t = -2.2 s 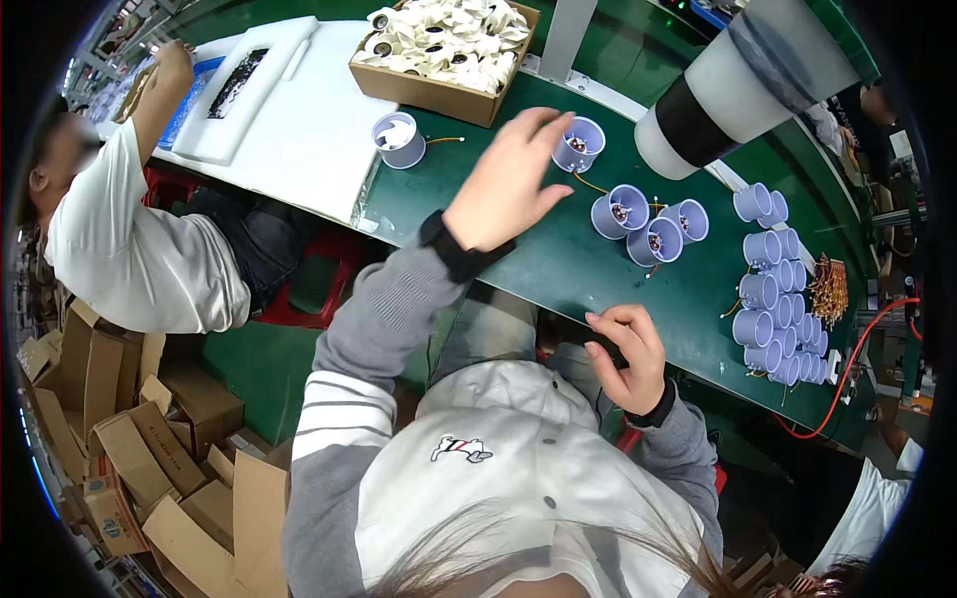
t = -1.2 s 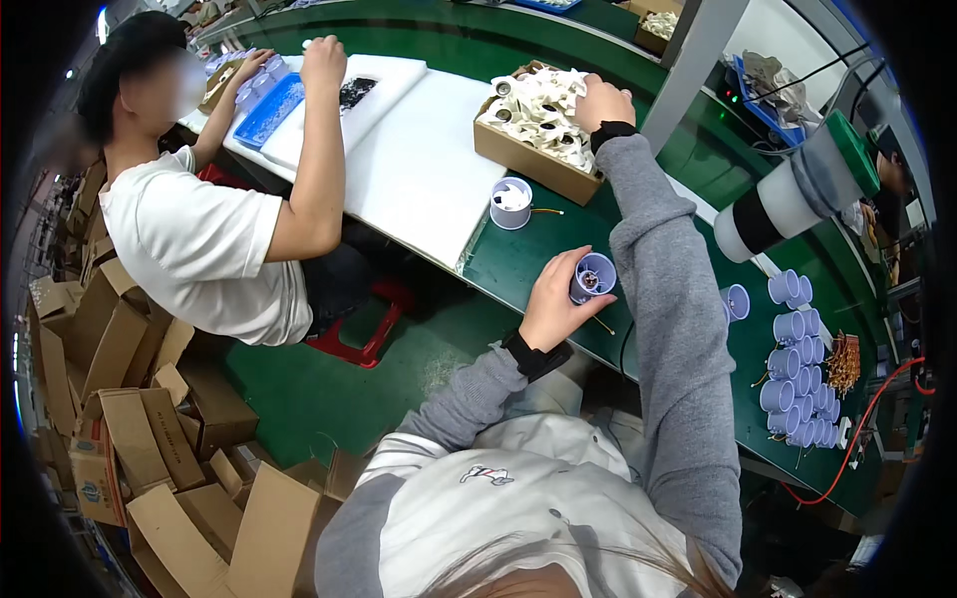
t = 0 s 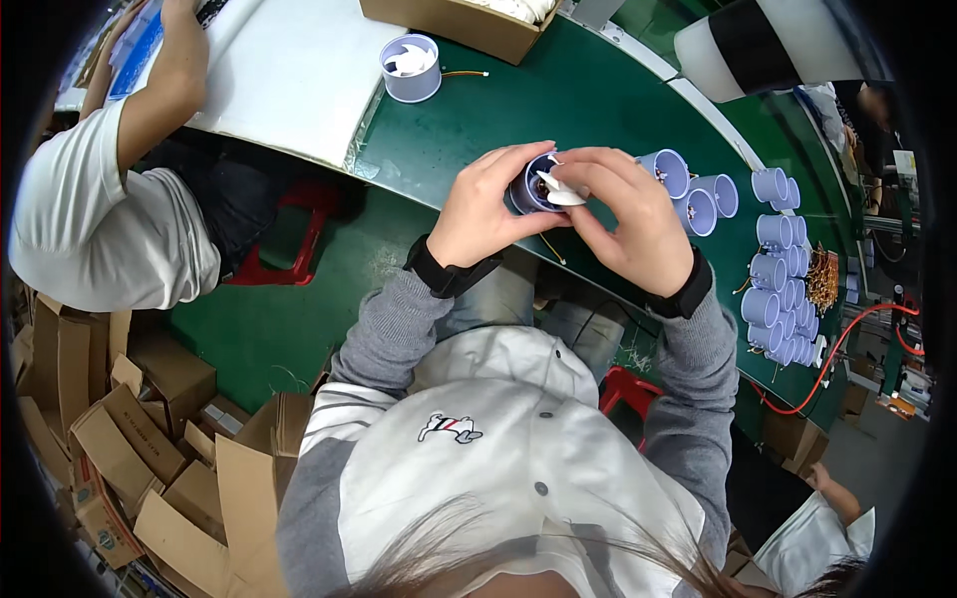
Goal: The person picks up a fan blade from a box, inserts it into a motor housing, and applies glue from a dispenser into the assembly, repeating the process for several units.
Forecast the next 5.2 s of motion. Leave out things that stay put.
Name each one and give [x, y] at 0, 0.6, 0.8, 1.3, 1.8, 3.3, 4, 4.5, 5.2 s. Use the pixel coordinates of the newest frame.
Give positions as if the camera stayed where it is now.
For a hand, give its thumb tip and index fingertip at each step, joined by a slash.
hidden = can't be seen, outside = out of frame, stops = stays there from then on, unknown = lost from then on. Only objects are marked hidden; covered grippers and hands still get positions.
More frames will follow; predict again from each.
purple motor housing: [538, 184] [537, 181] [537, 180] [538, 185] [517, 156] [435, 100] stops
purple motor housing: [662, 175] [662, 175] [662, 175] [662, 175] [662, 175] [528, 168] [526, 177] [509, 177] [529, 170]
white fan blade: [561, 188] [546, 184] [541, 178] [541, 182] [518, 153] [435, 93] stops
white fan blade: hidden hidden hidden hidden hidden hidden hidden [429, 22] [607, 210]
right hand: [579, 201]/[565, 169] [576, 196]/[548, 169] [566, 219]/[545, 176] [554, 234]/[550, 186] [545, 264]/[539, 223] outside outside [475, 59]/[477, 27] [616, 234]/[612, 201]

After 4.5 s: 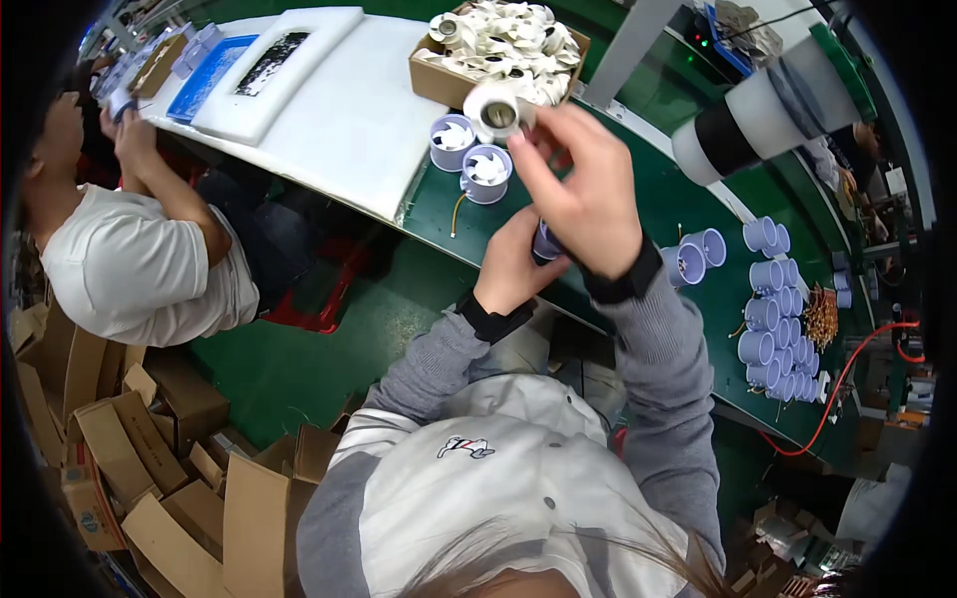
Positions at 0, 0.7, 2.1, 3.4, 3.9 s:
purple motor housing: [549, 239] [567, 233] [572, 243] stops
white fan blade: [496, 111] [633, 267] [572, 238] stops
left hand: [570, 260]/[557, 204] [572, 257]/[560, 202] [571, 269]/[571, 211] stops
right hand: [529, 144]/[531, 117] [636, 289]/[632, 260] [583, 255]/[588, 232] [581, 251]/[583, 235] [586, 232]/[588, 223]

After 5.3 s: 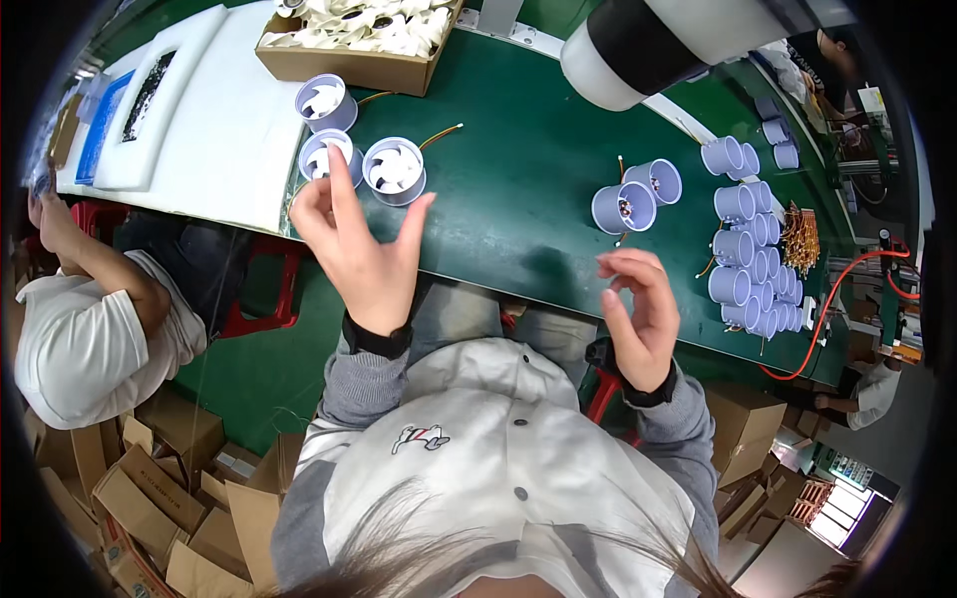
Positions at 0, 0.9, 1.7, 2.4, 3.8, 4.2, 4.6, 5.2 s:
purple motor housing: [624, 208] [480, 212] [478, 212] [478, 233] [413, 178] stops
purple motor housing: [655, 182] [655, 182] [655, 182] [655, 182] [655, 182] [566, 210] [471, 248] [491, 225]
white fan blade: hidden [404, 37] [392, 39] [475, 239] [413, 174] stops
left hand: [432, 209]/[365, 154] [486, 233]/[462, 178] [493, 238]/[468, 179] [492, 255]/[483, 198] [449, 208]/[380, 155] [552, 257]/[529, 178] [499, 252]/[476, 192] [513, 253]/[487, 192]
right hand: [602, 301]/[606, 264] [413, 54]/[398, 40] [405, 59]/[401, 27] [513, 239]/[490, 217] [643, 232]/[658, 193] [578, 255]/[588, 186] [441, 181]/[412, 142] outside

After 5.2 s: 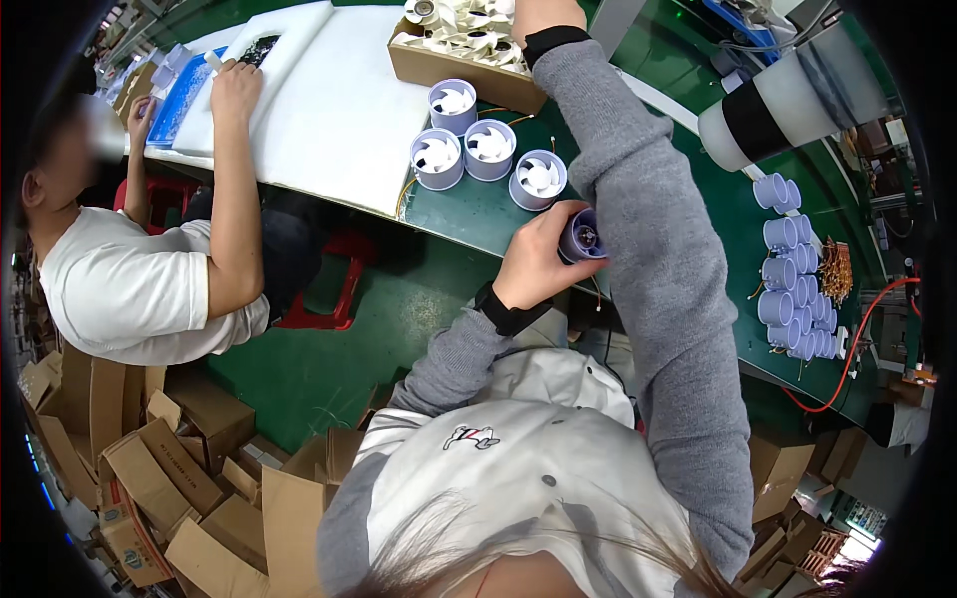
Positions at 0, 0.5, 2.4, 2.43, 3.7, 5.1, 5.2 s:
purple motor housing: [585, 235] [586, 235] [588, 238] [589, 238] [582, 238] [551, 199] [562, 201]
white fan blade: hidden [661, 257] [621, 201] [623, 201] [602, 242] [552, 196] [566, 197]
left hand: [601, 262]/[583, 205] [602, 262]/[582, 206] [602, 266]/[585, 210] [601, 267]/[584, 210] [600, 267]/[582, 208] [564, 232]/[536, 174] [581, 248]/[552, 198]
right hand: [520, 9]/outside [651, 277]/[659, 242] [625, 219]/[626, 196] [624, 221]/[627, 198] [617, 263]/[601, 231] [654, 316]/[661, 292] [713, 321]/[722, 300]

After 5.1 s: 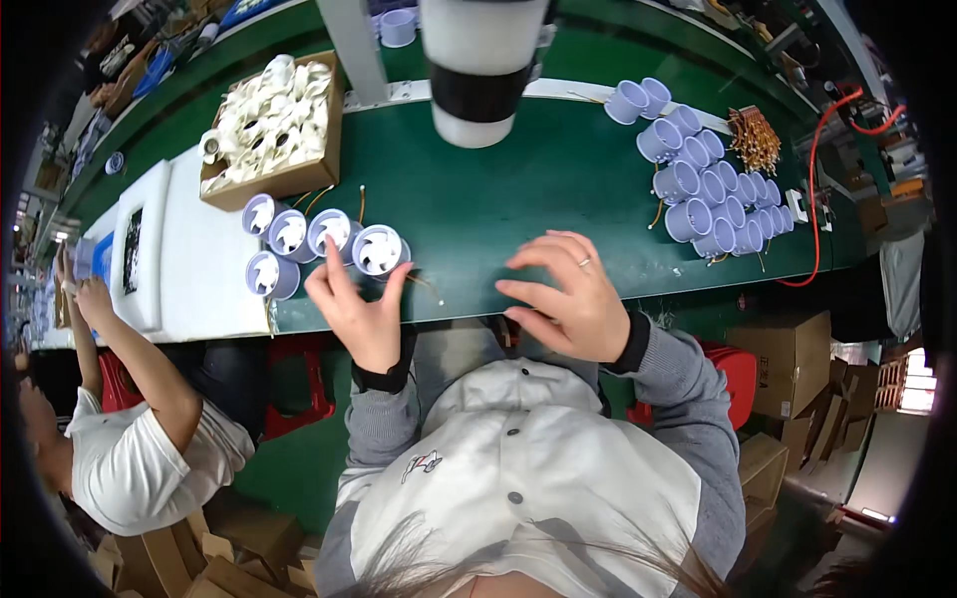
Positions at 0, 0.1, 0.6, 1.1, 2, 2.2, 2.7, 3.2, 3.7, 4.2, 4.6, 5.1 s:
purple motor housing: [659, 141] [659, 141] [656, 146] [615, 141] [573, 170] [568, 182] [540, 231] [534, 216] [532, 224] [528, 229] [529, 231] [497, 257]
purple motor housing: [627, 102] [627, 102] [610, 105] [571, 93] [526, 119] [519, 131] [502, 171] [508, 172] [497, 175] stops
purple motor housing: [652, 97] [652, 97] [652, 91] [609, 83] [573, 95] [565, 107] [532, 142] [522, 143] stops
purple motor housing: [683, 121] [683, 121] [687, 121] [650, 110] [600, 126] [605, 137] [567, 170] [556, 176] stops
glue dispenser with green cap: [481, 52] [481, 52] [481, 52] [481, 52] [481, 52] [481, 52] [481, 52] [481, 52] [481, 52] [400, 16] [501, 18] [575, 96]
left hand: [414, 270]/[354, 239] [426, 281]/[364, 259] [675, 128]/[672, 102] [641, 123]/[629, 112] [596, 143]/[588, 132] [595, 154]/[583, 138] [567, 211]/[561, 171] [545, 249]/[535, 170] [535, 272]/[529, 216] [538, 247]/[506, 216] [553, 251]/[520, 205] [525, 280]/[484, 223]
right hand: [524, 310]/[515, 287] [603, 280]/[600, 256] [669, 325]/[671, 310] [660, 336]/[662, 321] [596, 138]/[590, 108] [598, 155]/[608, 115] [565, 198]/[571, 137] [578, 171]/[571, 126] [523, 110]/[532, 42] [387, 122]/[406, 40] [472, 119]/[474, 39] [561, 232]/[544, 93]

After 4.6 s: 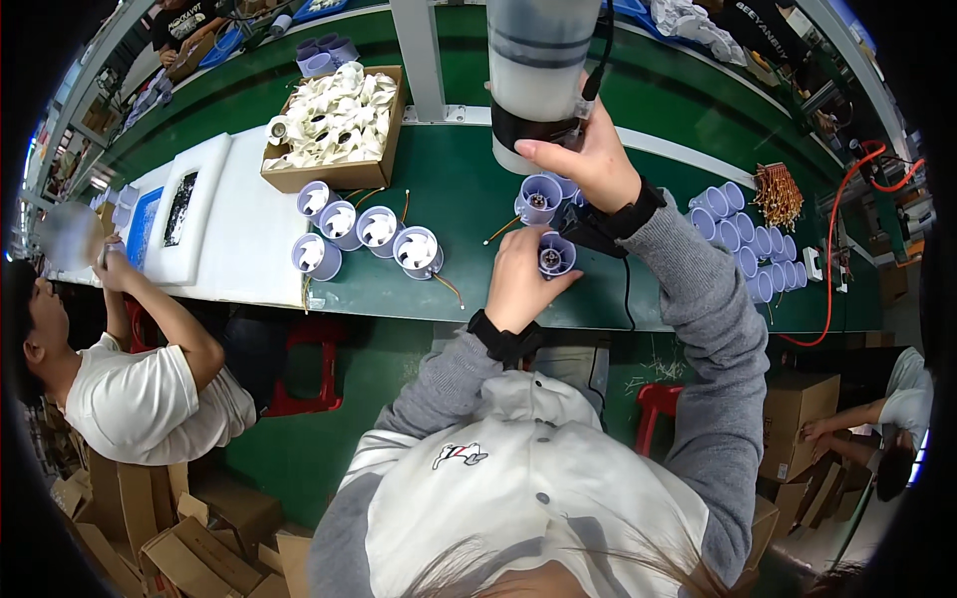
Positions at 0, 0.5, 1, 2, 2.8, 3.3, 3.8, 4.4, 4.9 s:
purple motor housing: [553, 254] [517, 271] [509, 269] hidden [506, 268] [482, 246] stops
glue dispenser with green cap: [541, 63] [586, 135] [575, 166] [560, 208] [564, 205] [615, 159] [669, 143] [691, 157] [705, 179]
left hand: [573, 276]/[548, 230] [544, 299]/[513, 241] [544, 295]/[521, 242] unknown
right hand: [512, 143]/[522, 76] [576, 248]/[576, 129] unknown

